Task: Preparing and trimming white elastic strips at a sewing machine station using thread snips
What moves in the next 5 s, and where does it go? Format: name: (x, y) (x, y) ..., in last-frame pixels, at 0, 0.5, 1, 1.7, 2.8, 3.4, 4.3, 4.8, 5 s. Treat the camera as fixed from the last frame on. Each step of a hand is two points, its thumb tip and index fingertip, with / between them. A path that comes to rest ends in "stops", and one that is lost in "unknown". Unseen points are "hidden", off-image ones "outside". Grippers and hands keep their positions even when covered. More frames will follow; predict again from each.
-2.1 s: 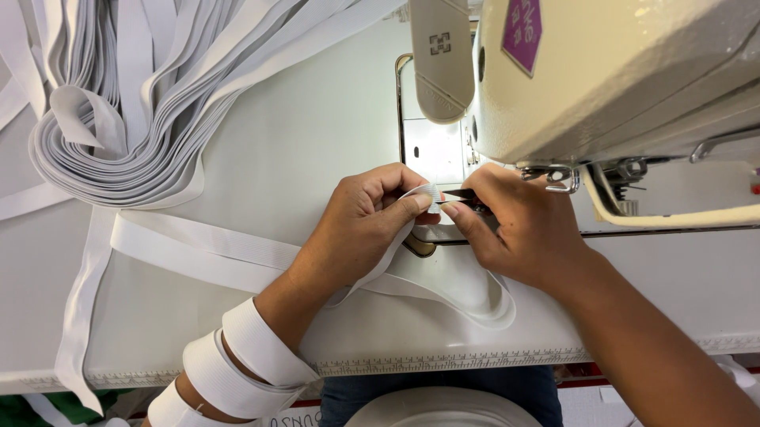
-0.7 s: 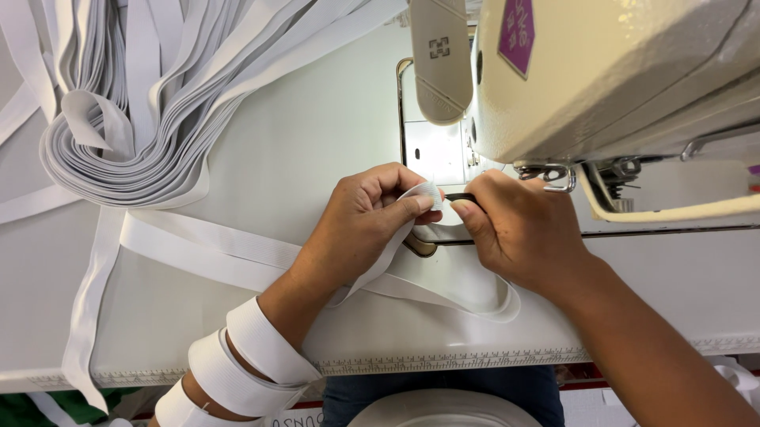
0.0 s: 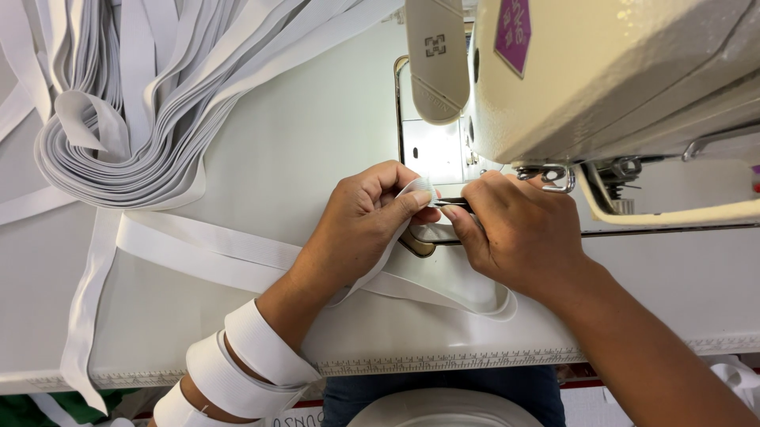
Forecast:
left hand: (436, 198)/(440, 204) (435, 197)/(439, 203) (429, 197)/(436, 201) (430, 197)/(437, 202) (431, 195)/(444, 202) (434, 201)/(447, 218) (433, 199)/(449, 218) stops

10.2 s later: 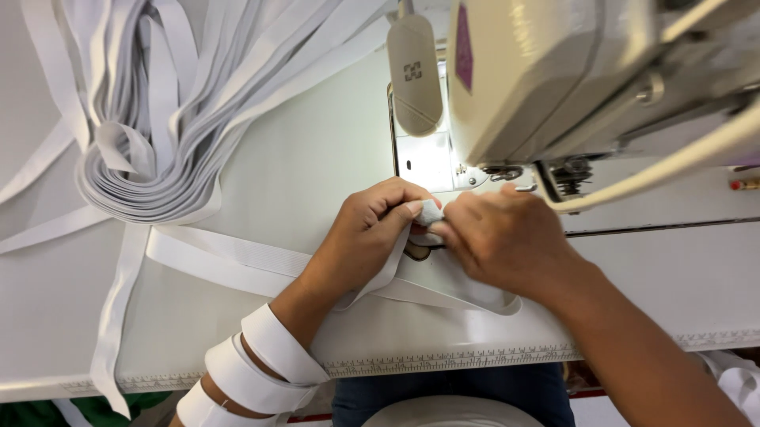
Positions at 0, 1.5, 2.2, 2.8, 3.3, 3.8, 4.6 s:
black thread snips: hidden (474, 312) (465, 300) (459, 248) (432, 222) (436, 223) (470, 203)
white elastic strip loop: (381, 282) (380, 324) (383, 307) (373, 285) (387, 261) (389, 259) (382, 256)
left hand: (420, 204)/(437, 219) (426, 305)/(432, 296) (417, 279)/(422, 282) (384, 180)/(389, 189) (387, 175)/(392, 184) (390, 176)/(394, 185) (417, 198)/(428, 214)
right hand: (439, 227)/(458, 221) (444, 284)/(438, 291) (434, 261)/(426, 279) (422, 210)/(414, 211) (426, 192)/(407, 230) (429, 197)/(407, 230) (436, 197)/(432, 212)

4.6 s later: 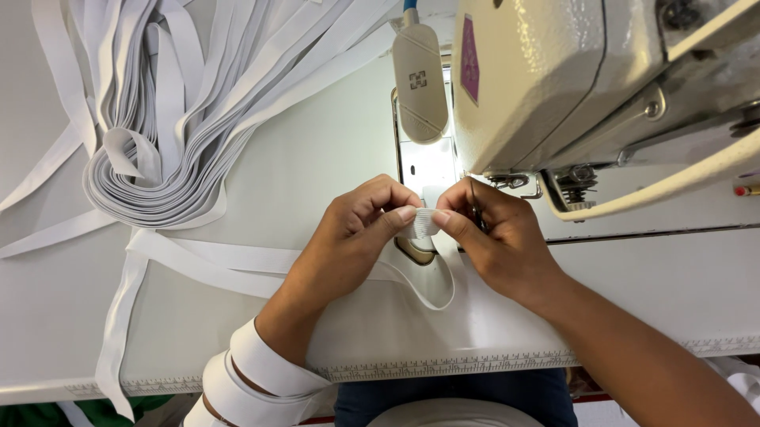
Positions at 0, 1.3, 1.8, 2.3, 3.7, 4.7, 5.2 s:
black thread snips: (476, 213) (452, 207) (448, 214) (444, 214) (445, 212) (442, 213) (445, 207)
white elastic strip loop: (387, 267) (370, 294) stops
right hand: (442, 207)/(437, 222) (448, 210)/(459, 215) (443, 218)/(461, 222) (439, 218)/(460, 218) (442, 218)/(454, 220) (441, 221)/(460, 225) (442, 216)/(459, 216)

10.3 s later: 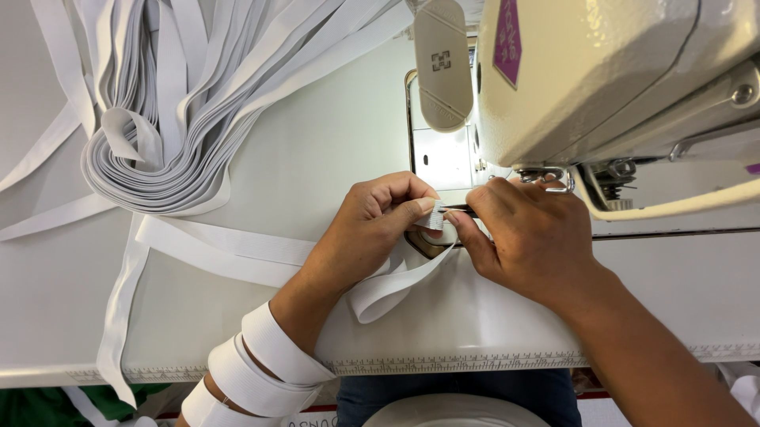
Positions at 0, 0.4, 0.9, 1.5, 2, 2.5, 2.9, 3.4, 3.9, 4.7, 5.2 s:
black thread snips: (460, 209) (459, 208) (464, 209) (467, 207) (464, 209) (467, 207) (469, 205) (476, 212) (485, 219) (480, 217) (489, 214)
white elastic strip loop: (382, 291) (382, 290) (382, 291) (383, 293) (382, 292) (382, 292) (382, 292) (379, 288) (392, 288) (409, 297) (401, 294)
left hand: (437, 203)/(445, 217) (436, 202)/(443, 216) (440, 207)/(448, 221) (432, 203)/(436, 216) (434, 202)/(435, 217) (433, 204)/(439, 219) (433, 203)/(439, 216) (422, 191)/(430, 207) (434, 189)/(441, 186) (441, 206)/(435, 213) (439, 210)/(435, 212)
right hand: (454, 214)/(474, 212) (454, 216)/(474, 213) (452, 213)/(467, 223) (455, 210)/(490, 214) (453, 209)/(490, 219) (452, 213)/(491, 225) (454, 211)/(487, 223) (445, 218)/(475, 230) (439, 217)/(453, 203) (454, 204)/(452, 214) (459, 203)/(455, 217)

